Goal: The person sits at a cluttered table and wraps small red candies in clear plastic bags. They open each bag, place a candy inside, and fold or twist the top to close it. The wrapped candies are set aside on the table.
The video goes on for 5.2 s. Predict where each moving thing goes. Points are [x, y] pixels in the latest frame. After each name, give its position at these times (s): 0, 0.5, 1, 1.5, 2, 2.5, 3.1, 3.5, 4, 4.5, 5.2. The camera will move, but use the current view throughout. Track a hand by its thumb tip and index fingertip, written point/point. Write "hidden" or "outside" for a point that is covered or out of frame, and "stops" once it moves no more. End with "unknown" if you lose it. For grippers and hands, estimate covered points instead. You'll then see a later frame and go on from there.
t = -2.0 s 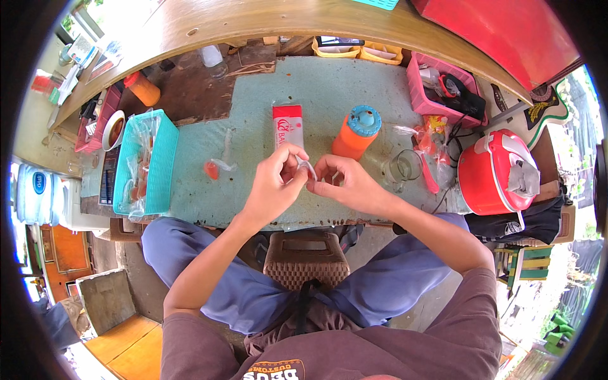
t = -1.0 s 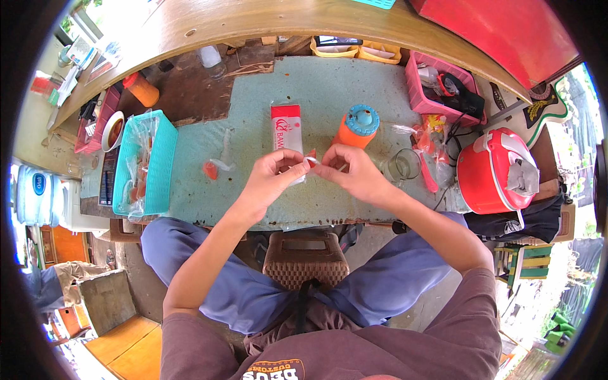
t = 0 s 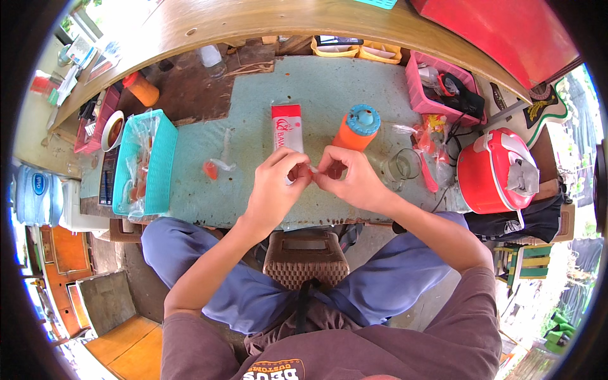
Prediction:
small clear plastic bag with red contents: [312, 171] [316, 159] [311, 166] [311, 166] [316, 166] [315, 161] [309, 167] [313, 156] [310, 162] [309, 171] [311, 169]
left hand: [305, 171]/[307, 159] [309, 165]/[314, 159] [308, 166]/[306, 162] [304, 171]/[302, 165] [311, 169]/[312, 160] [309, 161]/[314, 151] [303, 170]/[307, 157] [310, 167]/[307, 159] [306, 166]/[306, 160] [302, 168]/[297, 167] [302, 167]/[302, 165]
right hand: [314, 177]/[323, 176] [321, 159]/[321, 156] [313, 170]/[312, 170] [320, 174]/[325, 172] [322, 168]/[319, 159] [322, 166]/[317, 156] [315, 174]/[316, 169] [324, 164]/[331, 162] [316, 170]/[318, 164] [314, 179]/[323, 178] [315, 170]/[315, 160]

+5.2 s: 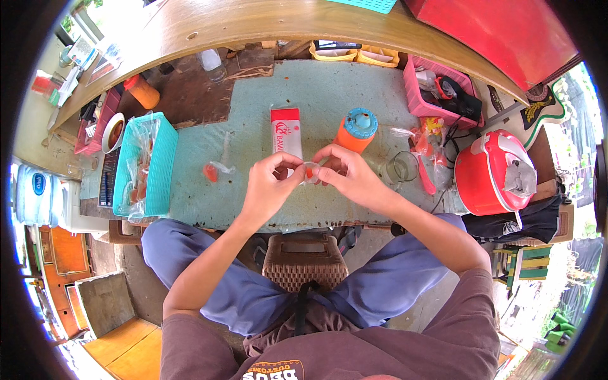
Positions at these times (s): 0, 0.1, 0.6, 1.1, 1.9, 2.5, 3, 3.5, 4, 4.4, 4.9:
left hand: [302, 171]/[302, 168] [304, 171]/[304, 169] [311, 174]/[308, 168] [305, 171]/[303, 160] [299, 169]/[295, 155] [306, 170]/[307, 163] [303, 175]/[297, 169] [305, 170]/[306, 157] [305, 168]/[300, 166] [301, 172]/[293, 169] [299, 177]/[301, 168]
right hand: [314, 174]/[315, 164] [315, 172]/[316, 166] [314, 175]/[319, 174] [311, 183]/[318, 179] [310, 182]/[313, 176] [318, 170]/[325, 168] [315, 186]/[319, 181] [315, 169]/[317, 167] [313, 169]/[313, 171] [310, 173]/[312, 168] [311, 181]/[316, 177]

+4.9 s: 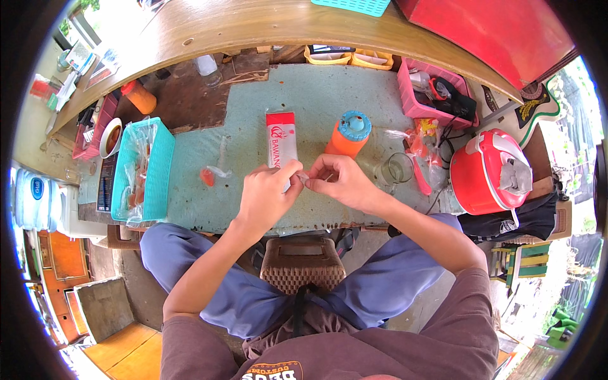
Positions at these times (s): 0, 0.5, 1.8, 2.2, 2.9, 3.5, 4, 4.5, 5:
small clear plastic bag with red contents: [301, 177] [307, 175] [304, 171] [300, 174] [305, 174] [305, 168] [307, 168] [306, 169] [304, 150]
left hand: [295, 180]/[296, 172] [302, 179]/[304, 161] [298, 166]/[299, 160] [295, 168]/[294, 160] [295, 173]/[296, 165] [299, 171]/[299, 162] [301, 172]/[291, 167] [299, 168]/[296, 163] [299, 147]/[297, 142]
right hand: [307, 184]/[311, 180] [313, 175]/[315, 172] [310, 180]/[312, 170] [307, 180]/[301, 172] [313, 180]/[317, 177] [311, 175]/[312, 172] [316, 171]/[316, 165] [317, 167]/[320, 162] [315, 161]/[317, 153]

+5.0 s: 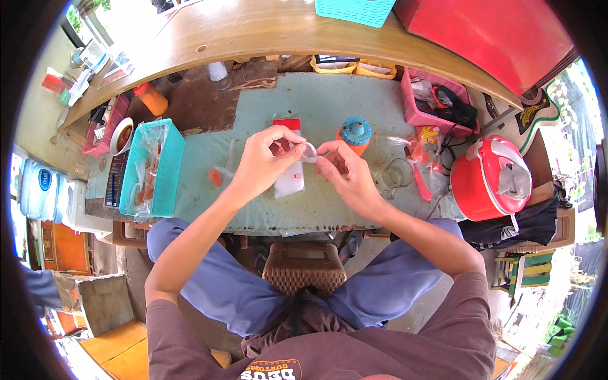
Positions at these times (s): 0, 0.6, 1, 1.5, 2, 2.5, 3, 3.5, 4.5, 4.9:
small clear plastic bag with red contents: [308, 153] [311, 158] [308, 164] [303, 169] [313, 173] [309, 171] [311, 171] [310, 176] [317, 164] [317, 165]
left hand: [303, 150]/[301, 146] [305, 160]/[306, 157] [303, 161]/[300, 160] [299, 155]/[300, 158] [307, 166]/[309, 163] [304, 173]/[305, 164] [304, 170]/[306, 167] [302, 180]/[301, 172] [306, 169]/[301, 152] [304, 163]/[301, 154]
right hand: [318, 164]/[320, 156] [326, 144]/[323, 147] [321, 164]/[321, 166] [314, 173]/[308, 165] [317, 177]/[321, 171] [314, 177]/[315, 164] [317, 171]/[314, 163] [315, 180]/[311, 173] [316, 167]/[316, 166] [314, 177]/[317, 174]

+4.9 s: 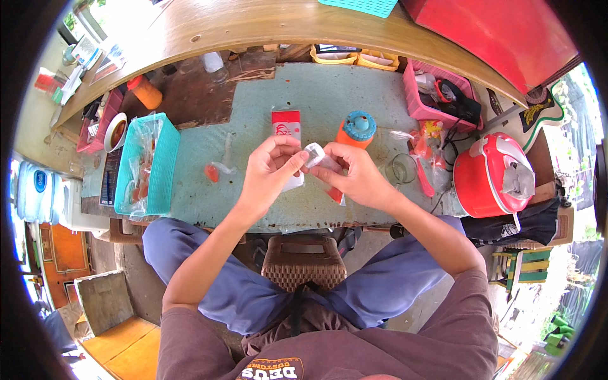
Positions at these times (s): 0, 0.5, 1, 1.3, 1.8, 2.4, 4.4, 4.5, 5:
small clear plastic bag with red contents: [319, 161] [318, 161] [308, 169] [309, 168] [311, 168] [318, 162] [311, 159] [310, 158] [313, 164]
left hand: [305, 159]/[301, 148] [306, 162]/[307, 159] [297, 156]/[295, 154] [301, 158]/[300, 150] [304, 159]/[305, 158] [309, 160]/[310, 162] [298, 161]/[293, 154] [293, 159]/[287, 153] [299, 156]/[293, 156]

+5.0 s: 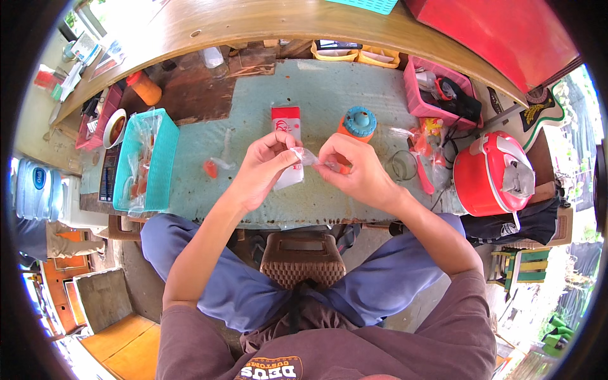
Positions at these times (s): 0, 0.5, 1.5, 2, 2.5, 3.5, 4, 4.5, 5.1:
left hand: [298, 152]/[292, 152] [301, 152]/[301, 144] [301, 156]/[295, 152] [306, 164]/[298, 159] [304, 161]/[298, 158] [297, 158]/[292, 155] [304, 155]/[298, 150] [292, 146]/[291, 139] [294, 156]/[292, 151]
right hand: [318, 171]/[325, 163] [321, 163]/[328, 158] [320, 168]/[325, 162] [315, 172]/[315, 165] [315, 171]/[322, 159] [316, 177]/[319, 158] [324, 163]/[330, 150] [322, 158]/[324, 151] [324, 169]/[329, 160]

